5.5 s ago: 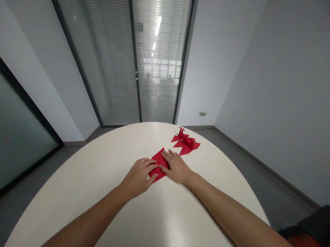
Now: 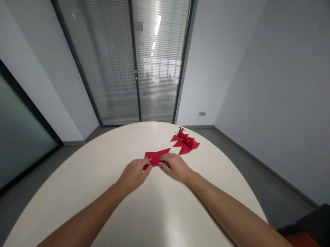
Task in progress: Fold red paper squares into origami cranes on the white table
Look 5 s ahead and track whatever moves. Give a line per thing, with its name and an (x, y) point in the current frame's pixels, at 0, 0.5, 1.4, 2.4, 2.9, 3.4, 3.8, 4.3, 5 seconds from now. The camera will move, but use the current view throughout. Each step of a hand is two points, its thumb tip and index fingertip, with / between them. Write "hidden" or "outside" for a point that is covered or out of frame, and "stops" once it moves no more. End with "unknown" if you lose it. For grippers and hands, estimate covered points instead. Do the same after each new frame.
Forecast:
left hand: (151, 166)/(152, 166) (148, 168)/(154, 167) (149, 173)/(157, 168) (152, 169)/(155, 167) (148, 163)/(151, 160) (147, 164)/(151, 164) (147, 168)/(152, 167) (152, 171)/(154, 164) (152, 173)/(154, 165)
right hand: (160, 163)/(159, 164) (163, 162)/(160, 159) (162, 166)/(154, 161) (160, 168)/(158, 170) (161, 165)/(157, 163) (162, 166)/(156, 163) (161, 167)/(153, 165) (162, 169)/(155, 169) (157, 177)/(152, 163)

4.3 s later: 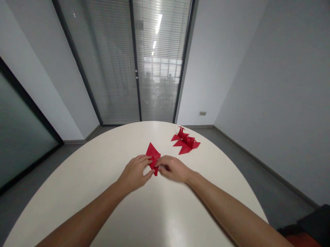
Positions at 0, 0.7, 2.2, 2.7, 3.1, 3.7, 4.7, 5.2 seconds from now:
partly folded red origami paper: (154, 158) (155, 160) (155, 162) (155, 163) (155, 163) (154, 164) (155, 167) (156, 168)
left hand: (152, 170)/(154, 163) (152, 172)/(154, 165) (154, 171)/(155, 157) (154, 167)/(154, 158) (149, 166)/(151, 160) (147, 166)/(150, 164) (147, 162)/(146, 166) (147, 162)/(146, 163)
right hand: (162, 168)/(155, 168) (157, 177)/(152, 163) (159, 168)/(155, 157) (162, 167)/(156, 159) (165, 167)/(159, 165) (164, 162)/(162, 161) (162, 159)/(165, 160) (164, 162)/(164, 161)

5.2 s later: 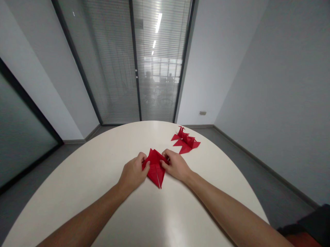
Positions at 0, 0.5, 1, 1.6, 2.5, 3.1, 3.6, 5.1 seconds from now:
partly folded red origami paper: (156, 167) (156, 167) (158, 165) (160, 166) (157, 176) (156, 176) (155, 176) (157, 167)
left hand: (147, 162)/(146, 162) (145, 164)/(149, 158) (146, 162)/(151, 157) (151, 163)/(152, 157) (151, 164)/(153, 165) (150, 163)/(152, 166) (150, 163)/(152, 166) (151, 165)/(148, 152)
right hand: (164, 162)/(164, 161) (165, 162)/(159, 157) (167, 160)/(164, 158) (165, 159)/(161, 154) (165, 154)/(160, 154) (166, 155)/(162, 152) (166, 156)/(163, 155) (158, 167)/(158, 149)

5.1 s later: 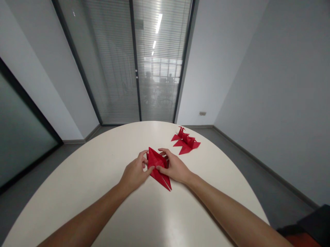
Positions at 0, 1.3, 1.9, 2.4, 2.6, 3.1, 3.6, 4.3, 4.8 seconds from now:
left hand: (151, 166)/(149, 152) (148, 160)/(148, 152) (145, 155)/(146, 156) (143, 151)/(145, 152) (147, 153)/(145, 152) (151, 164)/(154, 160) (154, 171)/(158, 163) (155, 171)/(158, 167) (152, 173)/(158, 170)
right hand: (158, 168)/(158, 150) (158, 177)/(151, 156) (157, 177)/(152, 156) (157, 176)/(150, 163) (157, 176)/(151, 166) (159, 166)/(157, 157) (161, 166)/(156, 158) (162, 172)/(153, 170) (159, 173)/(156, 166)

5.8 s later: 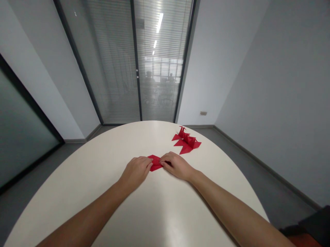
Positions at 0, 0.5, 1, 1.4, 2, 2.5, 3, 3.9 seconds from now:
left hand: (151, 164)/(153, 164) (148, 166)/(156, 165) (151, 168)/(155, 165) (153, 168)/(156, 160) (153, 174)/(155, 159) (155, 172)/(156, 161) (155, 174)/(158, 159) (157, 177)/(161, 163)
right hand: (162, 163)/(158, 166) (165, 163)/(157, 165) (167, 168)/(159, 170) (165, 170)/(155, 172) (165, 166)/(155, 166) (163, 167)/(156, 168) (164, 163)/(158, 161) (163, 163)/(157, 158)

